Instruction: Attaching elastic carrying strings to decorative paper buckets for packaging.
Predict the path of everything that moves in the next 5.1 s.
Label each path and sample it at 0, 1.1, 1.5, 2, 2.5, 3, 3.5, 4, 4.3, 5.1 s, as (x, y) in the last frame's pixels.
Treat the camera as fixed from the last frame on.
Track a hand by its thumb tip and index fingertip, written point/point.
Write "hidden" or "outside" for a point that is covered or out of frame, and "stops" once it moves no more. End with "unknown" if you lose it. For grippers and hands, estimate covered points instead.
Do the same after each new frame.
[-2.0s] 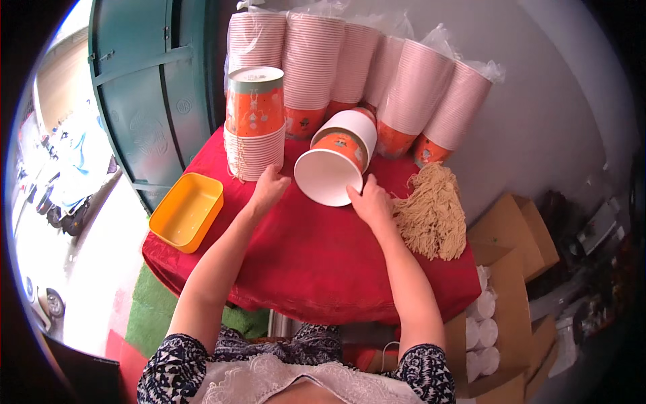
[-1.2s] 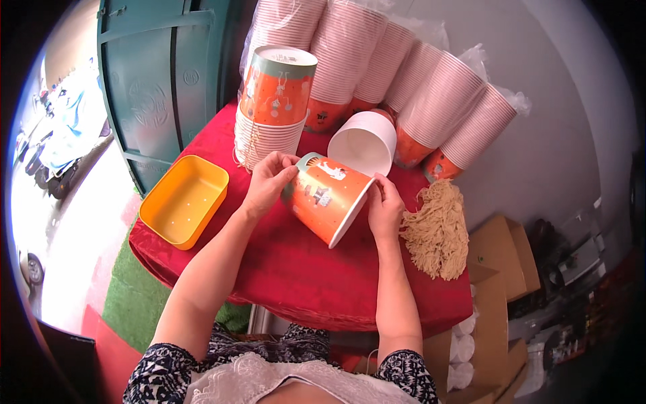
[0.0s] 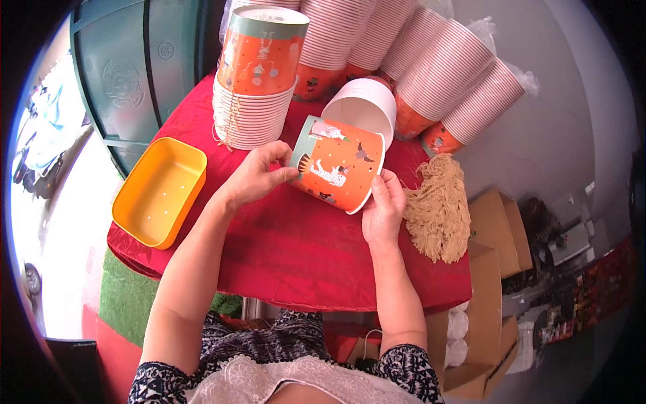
orange Halloween paper bucket: (339, 164) (333, 164) (323, 166) (336, 159) (343, 161) (344, 163) (337, 159) (343, 161) (343, 161) (320, 187)
left hand: (298, 170)/(289, 169) (294, 161)/(287, 160) (287, 153)/(280, 156) (296, 165)/(287, 164) (294, 170)/(291, 165) (310, 176)/(299, 156) (326, 196)/(327, 188) (324, 195)/(323, 187) (320, 193)/(321, 185) (158, 166)/(152, 168)
right hand: (379, 177)/(372, 172) (360, 188)/(348, 182) (349, 191)/(340, 186) (362, 188)/(357, 187) (371, 187)/(369, 175) (346, 192)/(349, 182) (333, 201)/(337, 191) (328, 202)/(335, 197) (325, 202)/(334, 197) (346, 198)/(345, 194)

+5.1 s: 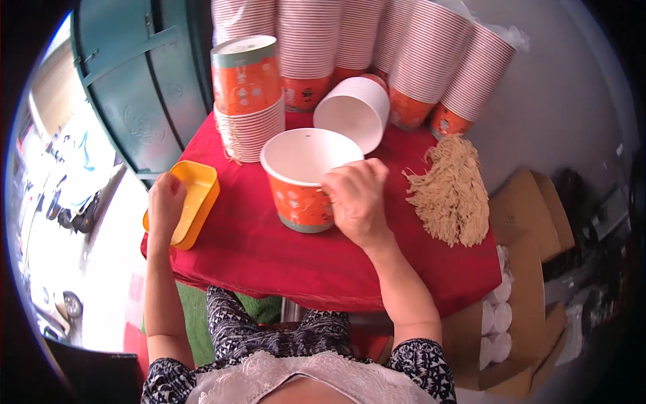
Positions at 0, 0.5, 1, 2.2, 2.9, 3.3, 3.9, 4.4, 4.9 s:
orange Halloween paper bucket: (309, 180) (309, 179) (307, 177) (307, 177) (307, 177) (307, 177) (307, 177) (306, 190) (303, 192)
tan elastic string: hidden hidden hidden (406, 206) (372, 228) (362, 237) (374, 231) (382, 223) (381, 223)
left hand: (178, 184)/(174, 186) (217, 179)/(218, 172) (282, 202)/(284, 187) (264, 228)/(266, 211) (310, 255)/(297, 258) (303, 248)/(293, 254) (275, 218)/(275, 200) (292, 223)/(294, 214) (302, 198)/(312, 194)
right hand: (330, 186)/(326, 181) (353, 189)/(356, 175) (427, 191)/(425, 189) (392, 220)/(398, 219) (320, 257)/(325, 227) (313, 259)/(317, 257) (326, 252)/(330, 252) (341, 244)/(348, 247) (334, 244)/(341, 247)

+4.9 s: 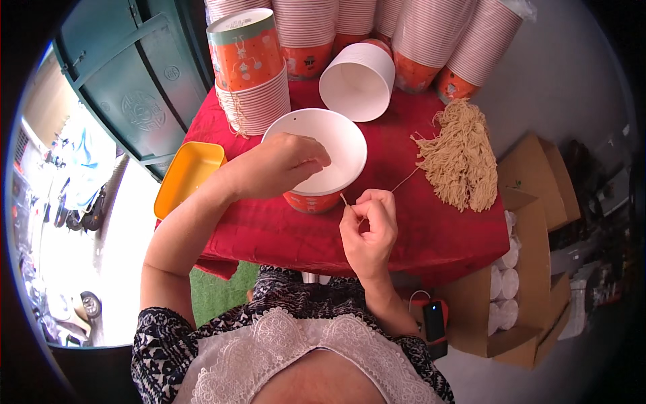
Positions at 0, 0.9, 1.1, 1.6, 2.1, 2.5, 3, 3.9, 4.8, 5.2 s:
orange Halloween paper bucket: (315, 162) (316, 160) (314, 160) (305, 165) (301, 133) (311, 133) (312, 132) (315, 136) (312, 132) (318, 132)
tan elastic string: (394, 189) (395, 186) (393, 188) (400, 185) (367, 202) (394, 191) (398, 186) (337, 215) stops
left hand: (316, 169)/(324, 164) (334, 192)/(342, 191) (336, 191)/(335, 191) (333, 201)/(324, 198) (326, 162)/(319, 164) (332, 165)/(327, 165) (335, 157)/(333, 166) (340, 170)/(339, 167) stops
right hand: (348, 212)/(356, 214) (344, 202)/(351, 205) (345, 195)/(351, 199) (346, 189)/(346, 209) (330, 158)/(335, 169) (345, 170)/(349, 173) (340, 170)/(346, 174) (347, 177)/(349, 180) (345, 165)/(342, 159) (347, 163)/(347, 164)

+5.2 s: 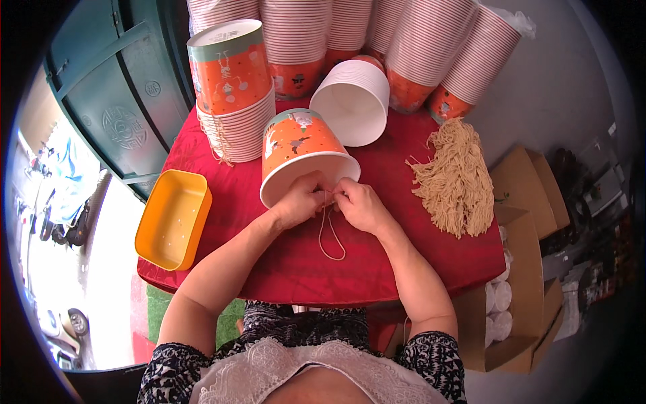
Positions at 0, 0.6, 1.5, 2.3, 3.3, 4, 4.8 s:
left hand: (331, 196)/(329, 196) (326, 199)/(324, 197) (322, 194)/(326, 184) (325, 197)/(320, 191) (317, 191)/(313, 189) (321, 192)/(319, 192) (322, 198)/(321, 194)
right hand: (339, 192)/(339, 192) (335, 200)/(336, 198) (337, 187)/(331, 173) (332, 194)/(333, 191) (338, 202)/(340, 204) (335, 199)/(335, 199) (333, 192)/(335, 203)

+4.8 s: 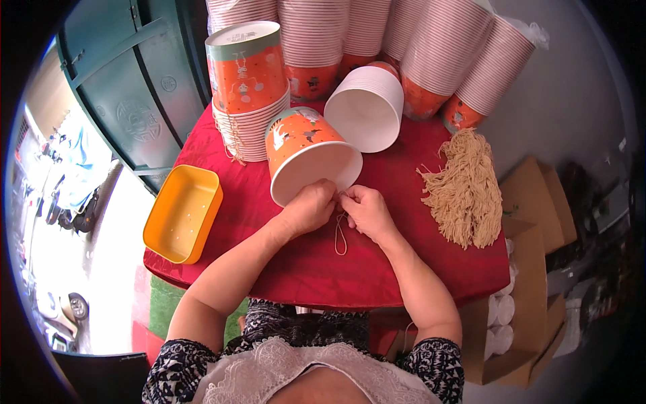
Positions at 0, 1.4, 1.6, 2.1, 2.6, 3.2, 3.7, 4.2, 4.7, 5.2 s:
tan elastic string: (340, 238) (378, 199) stops
left hand: (330, 201)/(330, 197) (326, 194)/(328, 196) (325, 192)/(326, 195) (334, 192)/(332, 197) (328, 187)/(332, 192) (322, 193)/(328, 190) (325, 201)/(323, 197) stops
right hand: (342, 196)/(343, 207) (340, 199)/(340, 193) (341, 198)/(341, 193) (338, 199)/(339, 192) (334, 196)/(336, 194) (337, 194)/(339, 195) (336, 195)/(338, 195) (334, 197)/(338, 194) (333, 198)/(335, 197) (334, 198)/(333, 196)

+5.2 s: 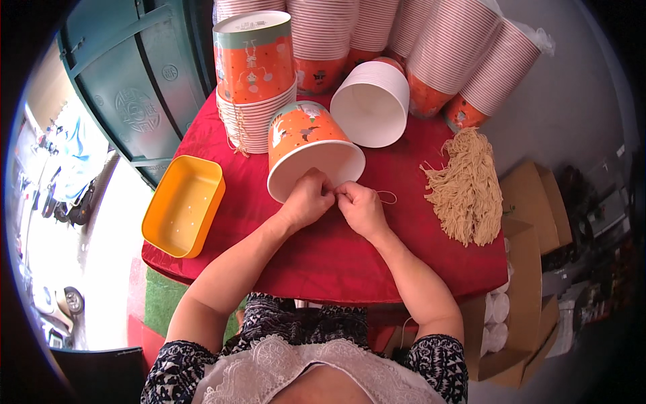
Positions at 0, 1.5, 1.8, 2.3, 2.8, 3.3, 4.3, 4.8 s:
orange Halloween paper bucket: (313, 151) (312, 151) (310, 150) (316, 150) (322, 195) (313, 219) (290, 188) (290, 188)
tan elastic string: (385, 196) (385, 196) (383, 196) (391, 197) (381, 192) (363, 184) (360, 223) (360, 221)
left hand: (329, 195)/(327, 192) (324, 191)/(322, 196) (322, 189)/(317, 190) (327, 191)/(323, 190) (325, 293)/(349, 284) (286, 276)/(281, 265) (320, 278)/(329, 260) (327, 275)/(331, 267)
right hand: (339, 193)/(338, 191) (342, 197)/(342, 197) (346, 201)/(345, 201) (348, 182)/(352, 189) (373, 175)/(370, 167) (373, 198)/(369, 176) (415, 244)/(399, 242) (372, 245)/(372, 230)

